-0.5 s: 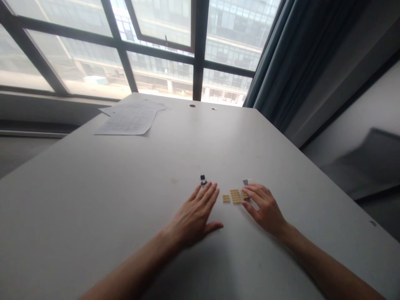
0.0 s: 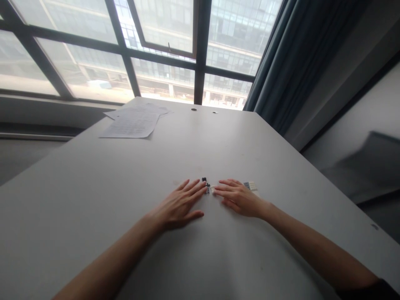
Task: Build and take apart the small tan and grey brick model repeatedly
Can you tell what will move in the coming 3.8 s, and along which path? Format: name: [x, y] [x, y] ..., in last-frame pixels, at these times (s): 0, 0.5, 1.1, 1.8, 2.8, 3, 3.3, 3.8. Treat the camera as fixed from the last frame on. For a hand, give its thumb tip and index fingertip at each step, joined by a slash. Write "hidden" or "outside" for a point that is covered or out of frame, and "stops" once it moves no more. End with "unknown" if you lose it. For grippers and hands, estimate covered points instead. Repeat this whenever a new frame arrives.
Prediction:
pile of small grey, white and black bricks: [208, 186] [214, 187] [240, 184] hidden [244, 187] stops
right hand: [223, 201]/[213, 193] [230, 198]/[219, 193] [249, 191]/[241, 189] [229, 183]/[222, 177] [279, 163]/[262, 162] [274, 205]/[252, 168] [219, 291]/[198, 225] [218, 286]/[198, 226]

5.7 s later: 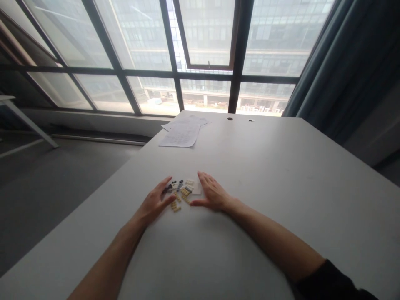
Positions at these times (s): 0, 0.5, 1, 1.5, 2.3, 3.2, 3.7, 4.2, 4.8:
pile of small grey, white and black bricks: [182, 187] [183, 188] [179, 187] [179, 187] [215, 191] [238, 195] [248, 192] stops
long wide tan plate: hidden hidden hidden hidden hidden [230, 200] [225, 195] [235, 210] [234, 214]
left hand: [178, 195]/[174, 177] [186, 200]/[183, 179] [144, 185]/[140, 168] [228, 295]/[240, 230] [215, 199]/[216, 182] [227, 202]/[224, 195] [223, 197]/[220, 196] [232, 213]/[229, 209] [232, 212]/[228, 212]
right hand: [188, 205]/[195, 173] [177, 198]/[181, 177] [290, 182]/[264, 175] outside/[255, 235] [244, 235]/[246, 197] [231, 213]/[235, 182] [236, 201]/[237, 182] [245, 212]/[243, 211] [240, 220]/[240, 219]

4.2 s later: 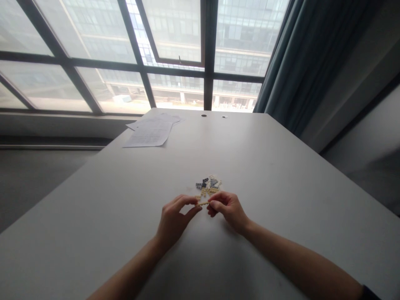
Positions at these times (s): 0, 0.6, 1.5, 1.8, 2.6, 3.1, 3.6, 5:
long wide tan plate: [202, 203] [201, 207] [202, 209] [201, 211] [193, 217] [192, 217] [195, 215] [195, 215]
left hand: [199, 207]/[196, 203] [198, 205]/[195, 206] [203, 231]/[206, 199] [205, 225]/[205, 199] [192, 227]/[194, 208] [193, 227]/[194, 207] [193, 223]/[196, 207] [194, 223]/[195, 207]
right hand: [210, 203]/[210, 202] [206, 211]/[208, 211] [201, 223]/[200, 229] [205, 218]/[202, 230] [211, 208]/[209, 211] [225, 191]/[219, 186] [219, 195]/[214, 196] [211, 200]/[206, 189]

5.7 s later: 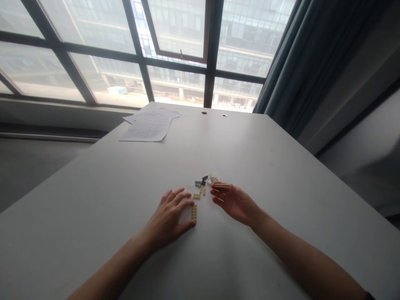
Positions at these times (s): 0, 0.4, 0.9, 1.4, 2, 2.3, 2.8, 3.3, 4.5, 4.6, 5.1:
long narrow tan plate: [221, 186] [206, 211] [202, 212] [198, 213] stops
long narrow tan plate: hidden hidden hidden hidden hidden [202, 193] [204, 195] [204, 194] [206, 211] [205, 211] [202, 212]
right hand: [229, 183]/[212, 185] [206, 220]/[203, 202] [204, 222]/[202, 204] [200, 223]/[197, 205] [211, 206]/[208, 193] [205, 196]/[201, 189] [206, 203]/[203, 190] [205, 204]/[202, 188] [207, 222]/[206, 204] [205, 223]/[204, 204] [202, 224]/[200, 202]

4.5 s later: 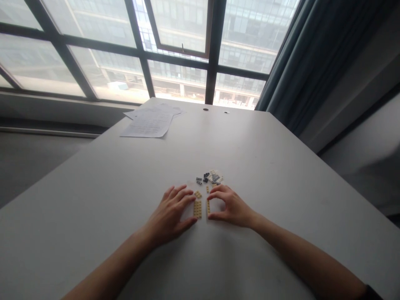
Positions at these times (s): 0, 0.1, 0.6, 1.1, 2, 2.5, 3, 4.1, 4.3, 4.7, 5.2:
small tan plate: [198, 194] [198, 194] [198, 194] [198, 194] [199, 183] stops
short tan brick: hidden hidden hidden hidden [214, 189] [214, 190] [215, 194] [211, 199] stops
left hand: [193, 218]/[197, 200] [192, 217]/[197, 201] [192, 216]/[197, 202] [192, 216]/[197, 202] [196, 192]/[199, 185] [194, 190]/[196, 185] [198, 195]/[201, 189] [192, 193]/[195, 191] [197, 204]/[198, 196] [198, 226]/[198, 203] [197, 217]/[198, 203]

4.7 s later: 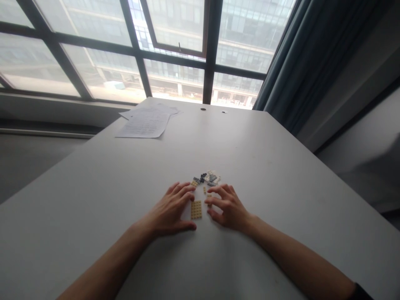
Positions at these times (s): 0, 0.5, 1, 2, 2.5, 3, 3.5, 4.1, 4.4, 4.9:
short tan brick: [209, 202] [209, 202] [209, 202] [209, 202] [209, 202] [209, 202] [209, 202] [212, 202] [227, 181] [228, 179]
left hand: [194, 228]/[195, 204] [193, 219]/[195, 204] [193, 217]/[195, 203] [194, 215]/[197, 202] [195, 218]/[194, 203] [194, 218]/[195, 200] [190, 200]/[194, 186] [191, 198]/[193, 186] [187, 192]/[192, 183] [189, 190]/[192, 187]
right hand: [209, 211]/[205, 203] [205, 219]/[200, 212] [203, 219]/[198, 211] [198, 216]/[198, 211] [198, 216]/[199, 212] [201, 213]/[200, 207] [223, 190]/[218, 183] [213, 207]/[210, 200] [228, 186]/[226, 180] [229, 185]/[226, 177]

